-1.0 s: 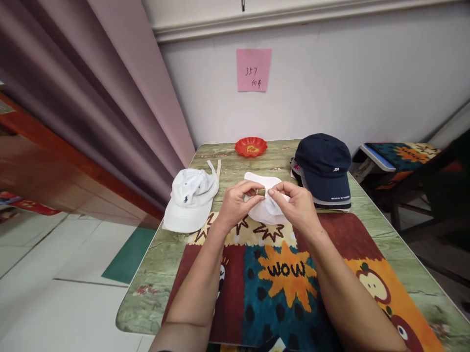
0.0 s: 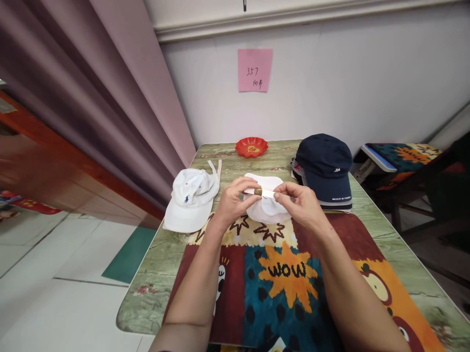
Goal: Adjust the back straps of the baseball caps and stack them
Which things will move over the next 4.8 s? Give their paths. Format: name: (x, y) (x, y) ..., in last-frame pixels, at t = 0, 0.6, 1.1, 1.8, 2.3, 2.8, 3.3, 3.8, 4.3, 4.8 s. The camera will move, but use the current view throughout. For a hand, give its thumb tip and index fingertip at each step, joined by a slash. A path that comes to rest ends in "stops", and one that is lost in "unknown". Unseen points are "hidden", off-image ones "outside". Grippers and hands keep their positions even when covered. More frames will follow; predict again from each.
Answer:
white CK cap: (267, 199) (268, 200) (267, 201) (267, 200) (268, 200) (270, 208) (263, 211) (272, 192) (245, 161) (329, 152)
left hand: (261, 196)/(261, 189) (260, 197)/(260, 190) (259, 195)/(263, 188) (256, 195)/(256, 196) (241, 200)/(254, 188) (223, 179)/(226, 176) (225, 173)/(244, 169) (250, 183)/(253, 180) (230, 170)/(228, 164) (250, 177)/(252, 180)
right hand: (274, 196)/(274, 198) (290, 181)/(281, 185) (279, 197)/(281, 203) (280, 195)/(278, 201) (296, 207)/(283, 194) (300, 190)/(291, 179) (288, 184)/(282, 178) (305, 174)/(300, 167) (277, 189)/(275, 177) (340, 179)/(346, 177)

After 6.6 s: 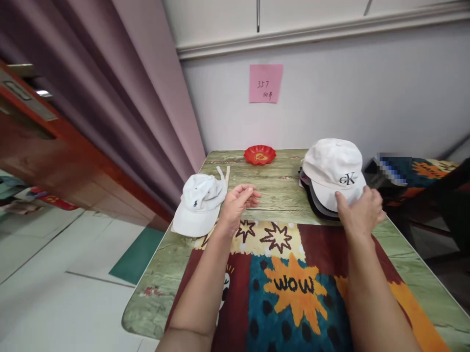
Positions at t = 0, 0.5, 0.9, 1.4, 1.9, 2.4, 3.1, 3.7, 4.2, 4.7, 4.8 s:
white Polo cap with navy logo: (198, 204) (201, 202) (202, 201) (243, 188) (296, 208) (284, 219) (277, 202) (274, 208) (277, 216) (281, 225) (282, 227)
left hand: (253, 187)/(253, 188) (208, 196)/(200, 197) (202, 193)/(201, 195) (230, 180)/(227, 186) unknown
right hand: (338, 192)/(362, 184) (328, 187)/(330, 180) (321, 187)/(323, 183) (289, 193)/(278, 188) (336, 181)/(301, 175) (341, 184)/(304, 176) (312, 194)/(303, 184) (304, 194)/(305, 189) (298, 196)/(298, 197) (284, 198)/(282, 200) (280, 202)/(280, 203)

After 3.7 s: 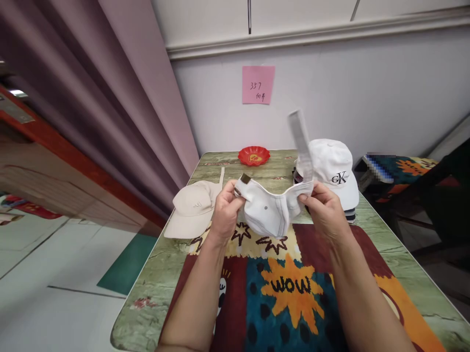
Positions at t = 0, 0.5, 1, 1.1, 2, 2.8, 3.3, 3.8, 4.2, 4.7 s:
white Polo cap with navy logo: (270, 210) (273, 219) (277, 227) (278, 229) (273, 225) (270, 216) (270, 217) (269, 219) stops
left hand: (249, 196)/(246, 190) (262, 199)/(257, 192) (273, 207)/(266, 199) (275, 208)/(270, 202) (258, 199)/(255, 195) (264, 200)/(260, 193) (266, 202)/(264, 195) (268, 210)/(269, 202) (259, 208)/(259, 200) (261, 215)/(265, 209)
right hand: (298, 195)/(299, 190) (293, 197)/(293, 198) (279, 199)/(278, 201) (275, 203)/(275, 204) (291, 190)/(282, 193) (279, 200)/(276, 208) (276, 201)/(277, 211) (275, 203)/(275, 210) (279, 208)/(281, 213) (274, 209)/(275, 215)

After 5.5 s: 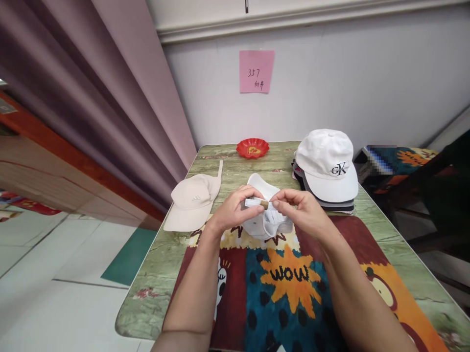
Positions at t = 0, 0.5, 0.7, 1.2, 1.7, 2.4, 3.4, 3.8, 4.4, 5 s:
white Polo cap with navy logo: (265, 211) (261, 208) (261, 209) (262, 210) (262, 210) (262, 210) (263, 210) (266, 203) (274, 213) (253, 206)
left hand: (266, 209)/(265, 205) (254, 199)/(252, 197) (254, 204)/(254, 201) (259, 204)/(256, 206) (259, 206)/(258, 204) (258, 207)/(255, 206) (236, 212)/(245, 198) (236, 198)/(237, 190) (236, 182)/(246, 174) (217, 175)/(238, 168)
right hand: (271, 203)/(272, 208) (274, 201)/(276, 206) (275, 198)/(277, 205) (270, 203)/(275, 208) (271, 202)/(276, 207) (271, 203)/(275, 208) (291, 220)/(276, 203) (292, 194)/(284, 195) (315, 177)/(288, 176) (285, 179)/(267, 186)

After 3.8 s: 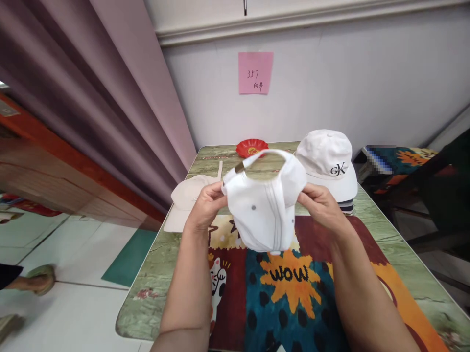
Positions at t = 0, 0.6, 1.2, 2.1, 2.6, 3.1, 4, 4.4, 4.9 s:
white Polo cap with navy logo: (264, 203) (273, 213) (252, 207) (314, 132) (329, 156) (328, 157) (327, 158) (329, 162) (329, 162)
left hand: (236, 198)/(236, 190) (236, 183)/(245, 175) (217, 176)/(237, 169) (236, 178)/(253, 181) (243, 184)/(251, 184) (239, 183)/(245, 183) (182, 188)/(168, 185) (202, 196)/(171, 193) (194, 199)/(181, 196)
right hand: (291, 194)/(283, 195) (313, 177)/(287, 177) (284, 179)/(266, 187) (329, 170)/(333, 155) (343, 180)/(349, 176) unknown

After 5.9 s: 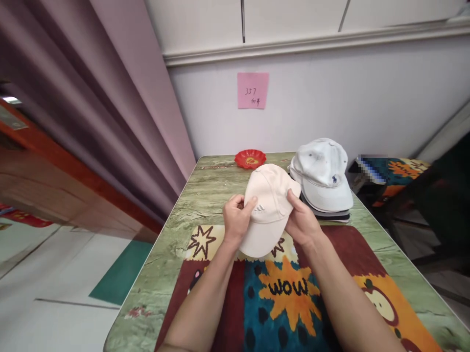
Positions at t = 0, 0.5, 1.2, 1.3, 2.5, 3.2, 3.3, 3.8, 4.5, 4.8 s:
beige cap: (267, 207) (272, 217) (264, 202) (264, 208) (261, 214) (261, 215) (261, 216) (264, 215) stops
left hand: (254, 198)/(250, 208) (234, 188)/(250, 198) (235, 191)/(235, 190) (238, 193)/(238, 192) (253, 205)/(253, 202) (262, 206)/(256, 201) (263, 207)/(257, 203) (264, 210)/(269, 205) (256, 205)/(257, 199) (258, 206)/(259, 201)
right hand: (286, 188)/(271, 188) (295, 190)/(279, 192) (293, 197)/(290, 188) (296, 198)/(292, 190) (280, 201)/(281, 201) (267, 208)/(267, 205) (264, 209)/(267, 211) (269, 204)/(271, 211) (287, 194)/(277, 197) (280, 200)/(280, 210)

